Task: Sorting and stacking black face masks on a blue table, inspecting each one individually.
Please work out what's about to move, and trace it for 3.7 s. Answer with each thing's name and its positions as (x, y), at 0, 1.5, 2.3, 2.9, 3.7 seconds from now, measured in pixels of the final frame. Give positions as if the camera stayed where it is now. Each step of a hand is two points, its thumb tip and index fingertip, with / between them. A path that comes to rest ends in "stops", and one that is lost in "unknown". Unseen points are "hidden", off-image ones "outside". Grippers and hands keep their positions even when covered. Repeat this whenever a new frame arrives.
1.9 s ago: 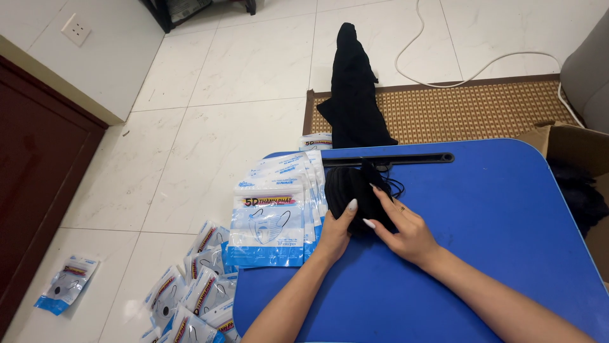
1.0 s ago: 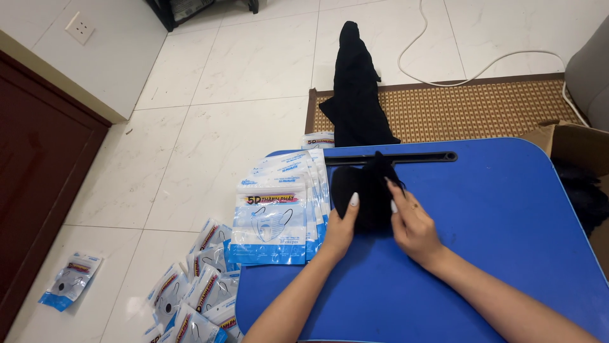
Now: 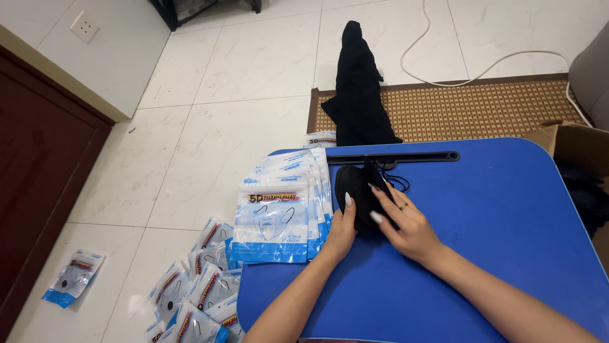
left hand: (350, 203)/(371, 209) (366, 201)/(373, 198) (351, 192)/(371, 194) (346, 201)/(367, 190) (357, 189)/(357, 180)
right hand: (376, 214)/(371, 190) (371, 222)/(379, 200) (390, 209)/(388, 191) (367, 227)/(369, 194) (488, 149)/(505, 124)

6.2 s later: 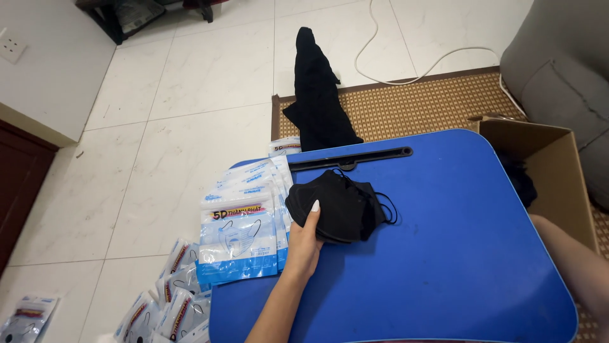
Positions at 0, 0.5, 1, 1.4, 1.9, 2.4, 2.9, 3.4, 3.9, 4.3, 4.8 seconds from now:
stack of black face masks: (335, 207) (335, 210) (334, 209) (325, 209) (312, 207) (277, 197) (279, 197) (284, 199) (285, 199) (287, 198) (314, 189)
large loose pile of black face masks: (519, 181) (499, 188) (471, 198) (437, 210) (442, 210) stops
single black face mask: hidden hidden hidden (362, 160) (362, 160) (362, 160) (362, 160) (361, 161) (390, 115) hidden hidden
left hand: (320, 200)/(314, 195) (321, 204)/(317, 197) (318, 203)/(316, 196) (313, 205)/(316, 195) (298, 201)/(303, 190) (264, 198)/(263, 185) (265, 198)/(265, 186) (271, 201)/(273, 186) (273, 201)/(275, 186) (274, 199)/(278, 185) (312, 188)/(313, 176)

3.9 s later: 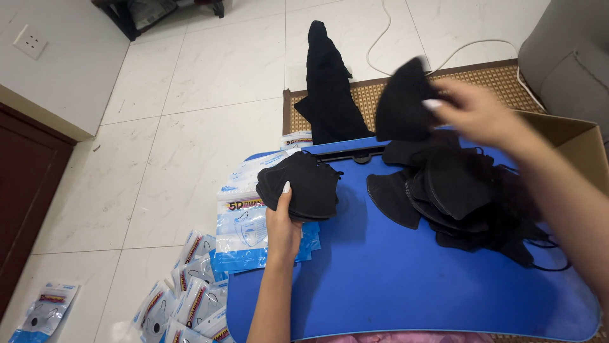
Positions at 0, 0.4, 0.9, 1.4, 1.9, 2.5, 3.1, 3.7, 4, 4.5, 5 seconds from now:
stack of black face masks: (299, 187) (301, 186) (328, 178) (330, 181) (322, 184) (325, 177) (327, 180) (334, 183) stops
left hand: (288, 188)/(289, 175) (289, 186)/(292, 174) (326, 177)/(326, 165) (342, 193)/(337, 176) (326, 179)/(324, 170) (331, 185)/(335, 185) (328, 185)/(338, 187) (330, 185)/(337, 183) (323, 187)/(334, 188) (317, 184)/(336, 178) (317, 190)/(333, 185)
right hand: (430, 109)/(424, 91) (520, 134)/(519, 127) (344, 202)/(337, 172) (329, 194)/(330, 157) (335, 211)/(329, 179) (341, 205)/(338, 175) (346, 198)/(346, 167) (361, 189)/(360, 163) (345, 201)/(339, 178) (339, 208)/(341, 170) (363, 193)/(359, 162)

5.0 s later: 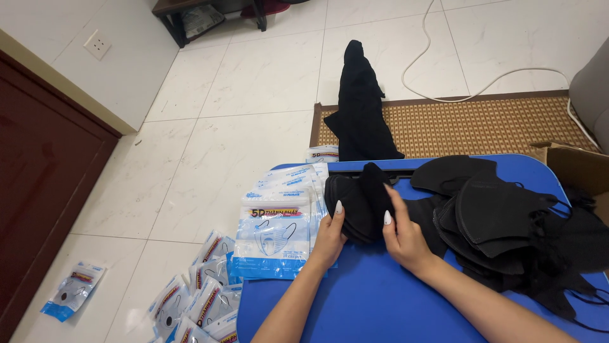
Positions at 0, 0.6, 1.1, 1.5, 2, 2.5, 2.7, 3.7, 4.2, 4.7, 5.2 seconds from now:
stack of black face masks: (358, 203) (356, 202) (356, 203) (355, 204) (342, 198) (362, 210) (351, 203) (354, 199) stops
left hand: (340, 209)/(357, 205) (348, 206)/(357, 203) (351, 208)/(356, 204) (346, 209)/(355, 208) (349, 207)/(350, 192) (369, 219)/(369, 204) (352, 207)/(351, 188) (351, 209)/(361, 205) (353, 210)/(357, 199) (354, 208)/(360, 202) (355, 209)/(362, 209)
right hand: (388, 219)/(387, 187) (362, 230)/(370, 193) (374, 219)/(367, 196) (377, 219)/(381, 186) (360, 235)/(349, 209) (376, 217)/(378, 186) (370, 228)/(374, 199) (356, 235)/(358, 201) (364, 226)/(359, 202) (379, 222)/(368, 203) (375, 223)/(359, 205)

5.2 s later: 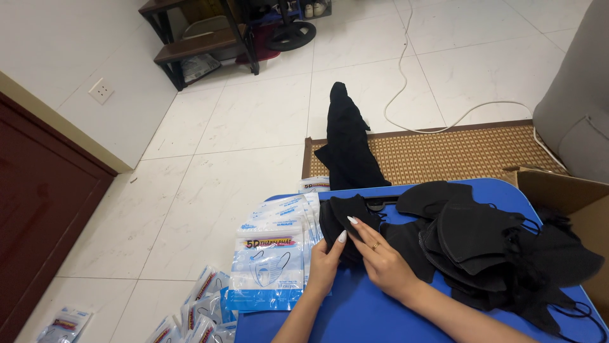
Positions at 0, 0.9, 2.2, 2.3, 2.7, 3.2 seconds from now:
right hand: (364, 248)/(348, 231) (355, 254)/(358, 219) (369, 243)/(358, 222) (364, 245)/(357, 221) (358, 249)/(357, 220) (359, 247)/(364, 213)

